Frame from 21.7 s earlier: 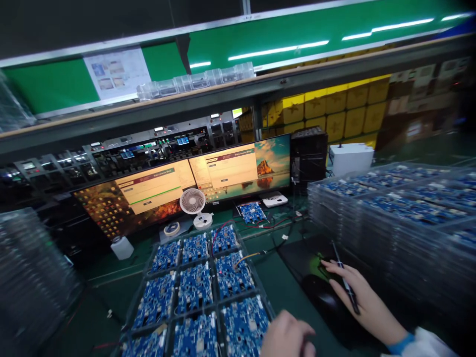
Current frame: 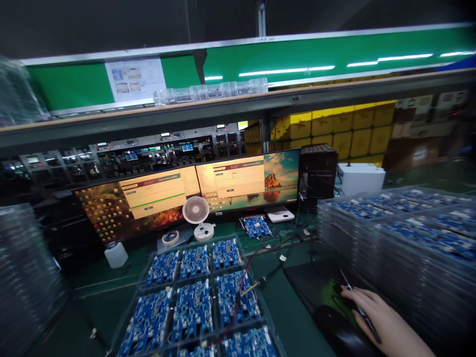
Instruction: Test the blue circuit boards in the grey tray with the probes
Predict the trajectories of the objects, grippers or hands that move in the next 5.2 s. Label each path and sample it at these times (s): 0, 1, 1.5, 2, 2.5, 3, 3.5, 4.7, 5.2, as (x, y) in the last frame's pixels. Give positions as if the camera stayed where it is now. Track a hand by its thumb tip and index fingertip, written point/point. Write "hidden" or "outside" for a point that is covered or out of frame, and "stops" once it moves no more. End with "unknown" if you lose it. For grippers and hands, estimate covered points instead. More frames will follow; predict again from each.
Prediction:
black pen: (361, 309) (361, 311) (320, 320) (245, 338) outside outside outside (284, 341) (271, 322)

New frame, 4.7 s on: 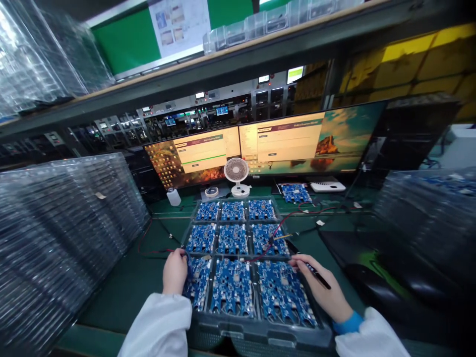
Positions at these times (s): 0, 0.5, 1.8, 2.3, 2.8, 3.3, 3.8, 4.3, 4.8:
black pen: (314, 273) (301, 261) (282, 257) (283, 262) (239, 289) (225, 296) (225, 297) (224, 295) (302, 250)
red and black test probe cable: (168, 252) (180, 256) (199, 257) (200, 257) (198, 255) (181, 254) (185, 250) (187, 249) (194, 252)
left hand: (183, 257)/(185, 253) (194, 264)/(193, 273) (214, 275)/(215, 273) (216, 276)/(217, 275) (216, 278)/(219, 279) (195, 259)/(197, 255) (199, 256)/(200, 253) (199, 258)/(196, 246) (232, 250)/(235, 244)
right hand: (298, 264)/(292, 260) (297, 271)/(292, 254) (277, 268)/(275, 257) (277, 269)/(274, 257) (255, 313)/(241, 311) (235, 335)/(227, 325) (233, 336)/(227, 325) (235, 338)/(225, 324) (293, 253)/(290, 248)

